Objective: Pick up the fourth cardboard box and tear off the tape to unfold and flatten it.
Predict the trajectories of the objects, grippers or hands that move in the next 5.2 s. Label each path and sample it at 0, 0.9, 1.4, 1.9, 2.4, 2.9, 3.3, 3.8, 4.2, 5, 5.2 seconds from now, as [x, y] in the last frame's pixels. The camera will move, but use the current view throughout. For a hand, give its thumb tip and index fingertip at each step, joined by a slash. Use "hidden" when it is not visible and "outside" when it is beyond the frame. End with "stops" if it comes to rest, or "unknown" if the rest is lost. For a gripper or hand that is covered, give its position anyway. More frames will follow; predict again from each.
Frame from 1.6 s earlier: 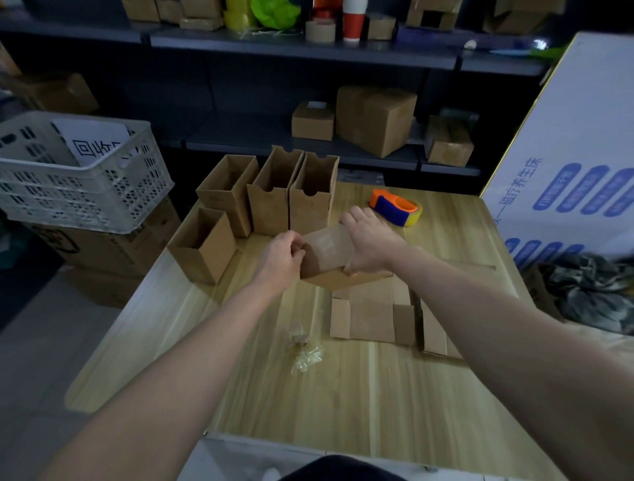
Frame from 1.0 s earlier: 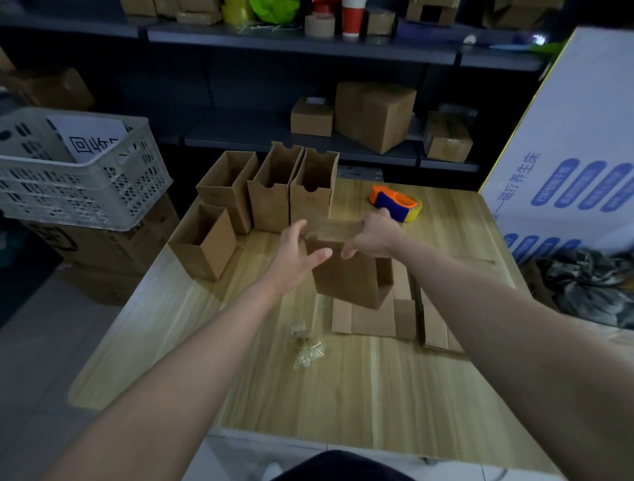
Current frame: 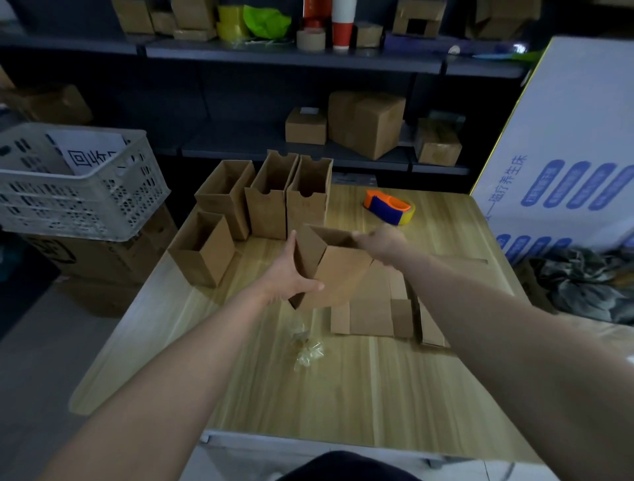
small brown cardboard box: [331, 266] [345, 252] [345, 249] [349, 249] [346, 248] [343, 249] [321, 262] [329, 261] [345, 260] [358, 274] [364, 269]
strip of clear tape: hidden [327, 247] [325, 244] [325, 238] [312, 235] [299, 247] [307, 243] [302, 244] [319, 247] [330, 250] [319, 253]
left hand: [326, 288]/[295, 229] [318, 266]/[314, 249] [309, 260]/[308, 260] [324, 258]/[317, 250] [302, 243]/[306, 244] [291, 245]/[291, 240] [299, 242]/[302, 230] [271, 241]/[265, 231] [289, 251]/[301, 244] [319, 252]/[323, 248] [294, 254]/[299, 251]
right hand: [356, 232]/[367, 244] [350, 222]/[357, 223] [347, 219]/[352, 220] [351, 216]/[358, 219] [350, 218]/[354, 222] [358, 223]/[362, 226] [331, 266]/[343, 204] [346, 273]/[345, 223] [365, 276]/[361, 225] [360, 289]/[360, 235] [366, 283]/[371, 233]

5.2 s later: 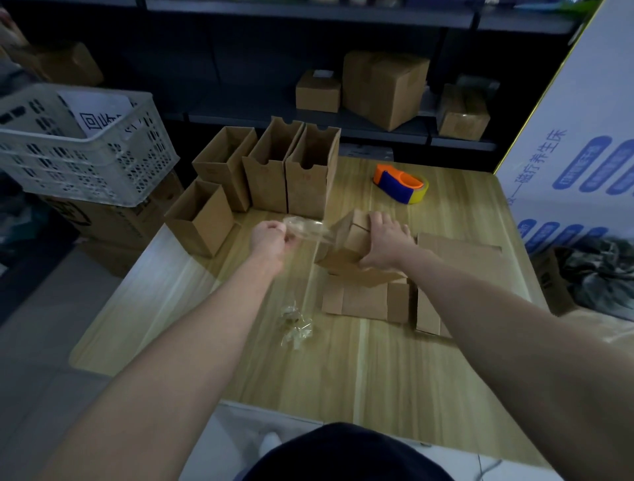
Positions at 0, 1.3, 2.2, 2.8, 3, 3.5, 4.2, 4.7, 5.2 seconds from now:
small brown cardboard box: [357, 250] [344, 252] [315, 249] [294, 255] [292, 254] [302, 235] [304, 243] [348, 249] [366, 270]
strip of clear tape: [307, 230] [295, 316] stops
left hand: [284, 230]/[288, 227] [285, 289]/[283, 281] [298, 274]/[282, 217] [292, 243]/[268, 237] [288, 241]/[269, 235] [262, 222]/[273, 231] [253, 218]/[261, 212] [323, 256]/[316, 253] [342, 269]/[329, 260]
right hand: [357, 266]/[368, 212] [348, 264]/[359, 210] [327, 227]/[332, 214] [303, 220]/[313, 225] [298, 218]/[305, 221] [309, 219]/[342, 190] [315, 224]/[323, 227] [382, 239]/[386, 245] [417, 261]/[414, 257]

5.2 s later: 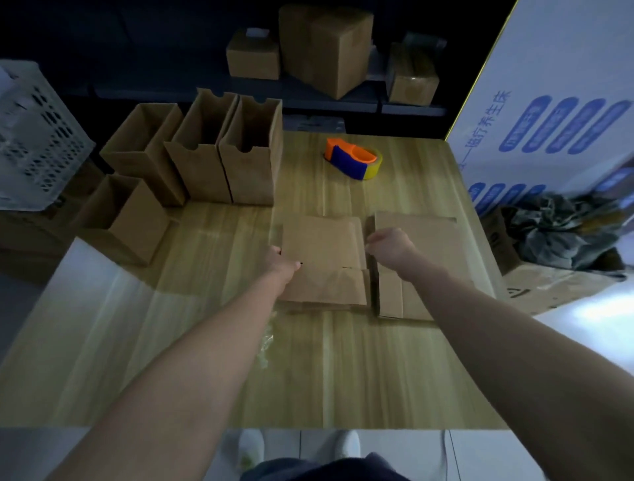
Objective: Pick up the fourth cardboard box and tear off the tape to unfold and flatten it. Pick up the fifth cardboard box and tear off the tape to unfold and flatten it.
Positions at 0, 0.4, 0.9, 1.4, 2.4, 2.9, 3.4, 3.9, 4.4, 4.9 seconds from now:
small brown cardboard box: [323, 261] [328, 259] [246, 255] [242, 259] [248, 265] stops
small brown cardboard box: [122, 220] [122, 220] [122, 220] [122, 220] [122, 220] [122, 220] [122, 220] [138, 218] [122, 231] [142, 195]
left hand: [297, 262]/[283, 254] [300, 258]/[288, 256] [214, 258]/[205, 255] [220, 261]/[206, 260] [226, 275]/[231, 236] [252, 280]/[265, 239] [253, 269]/[265, 239] [78, 200]/[98, 192] [43, 237]/[39, 218] [52, 203]/[50, 187]
right hand: [374, 248]/[371, 243] [362, 240]/[361, 232] [288, 230]/[288, 222] [271, 234]/[273, 232] [277, 254]/[274, 239] [303, 285]/[314, 240] [307, 267]/[317, 237] [118, 226]/[122, 201] [82, 197]/[90, 201] [90, 157]/[101, 157]

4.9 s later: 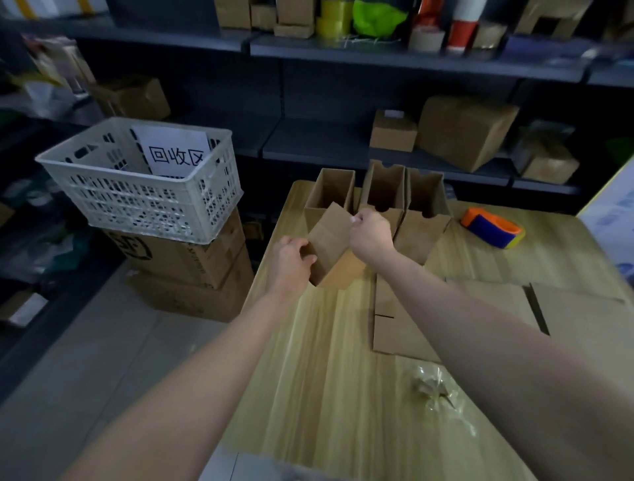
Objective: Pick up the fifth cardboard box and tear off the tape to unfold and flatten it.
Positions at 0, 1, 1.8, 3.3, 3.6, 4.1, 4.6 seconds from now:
small brown cardboard box: [337, 247] [393, 270] [422, 281] [414, 284] [412, 289] [416, 310] [417, 320]
left hand: [311, 252]/[304, 238] [372, 278]/[362, 262] [415, 282]/[418, 281] [402, 285]/[394, 266] [425, 320]/[389, 269] [423, 334]/[405, 276] [424, 318]/[420, 305]
right hand: [354, 219]/[353, 218] [428, 244]/[427, 244] [461, 261]/[461, 252] [454, 268]/[447, 267] [469, 271]/[458, 273] [446, 336]/[433, 259] [450, 345]/[431, 278]

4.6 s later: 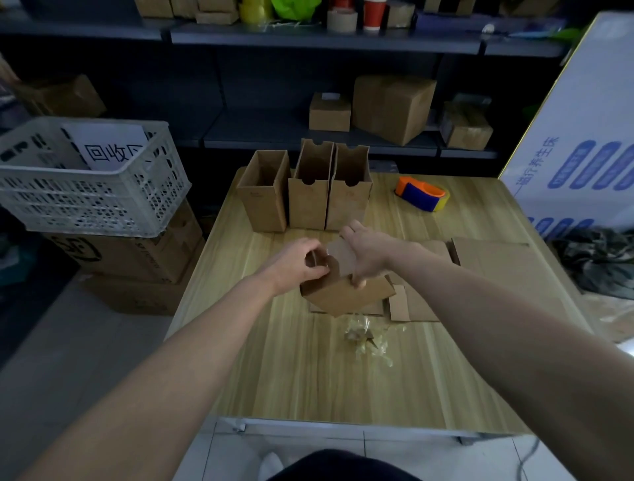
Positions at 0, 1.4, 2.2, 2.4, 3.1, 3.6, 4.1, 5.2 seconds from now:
small brown cardboard box: [344, 277] [345, 269] [347, 260] [343, 254] [335, 255] [333, 258] [327, 270] [314, 271]
left hand: [330, 265]/[327, 255] [330, 263]/[319, 256] [308, 254]/[306, 243] [304, 251]/[302, 241] [294, 249]/[297, 244] [285, 249]/[290, 250] [287, 254]/[284, 256] [334, 271]/[307, 206]
right hand: [355, 286]/[340, 233] [349, 280]/[335, 229] [357, 271]/[347, 222] [357, 269]/[345, 220] [346, 264]/[333, 215] [344, 271]/[333, 220] [342, 281]/[335, 231] [325, 276]/[314, 212]

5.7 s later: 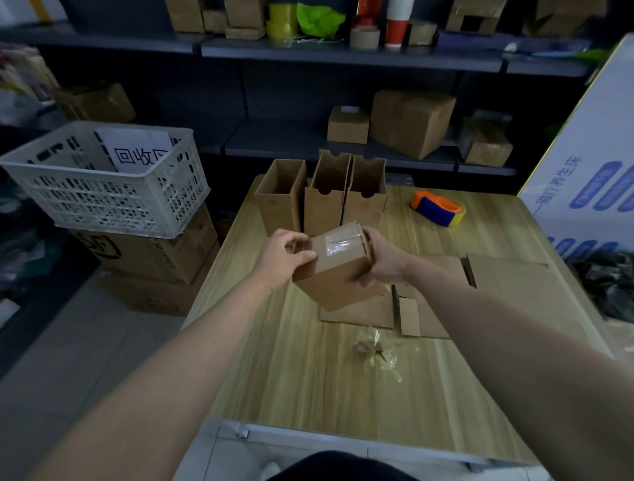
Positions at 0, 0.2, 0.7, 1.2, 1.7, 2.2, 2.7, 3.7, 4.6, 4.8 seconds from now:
small brown cardboard box: [339, 267] [340, 264] [338, 252] [339, 249] [337, 249] [337, 254] [336, 261] [337, 261] [341, 254] [346, 260]
left hand: [314, 252]/[307, 237] [318, 247]/[317, 236] [315, 235]/[317, 231] [313, 233]/[312, 224] [311, 230]/[314, 230] [313, 235]/[315, 233] [315, 238]/[319, 239] [316, 240]/[315, 243] [298, 230]/[299, 232] [301, 232]/[300, 236]
right hand: [358, 290]/[355, 227] [353, 287]/[354, 224] [351, 271]/[350, 210] [347, 267]/[347, 206] [344, 267]/[346, 206] [348, 273]/[348, 213] [346, 279]/[348, 218] [349, 280]/[345, 219] [351, 269]/[361, 214] [347, 268]/[357, 216]

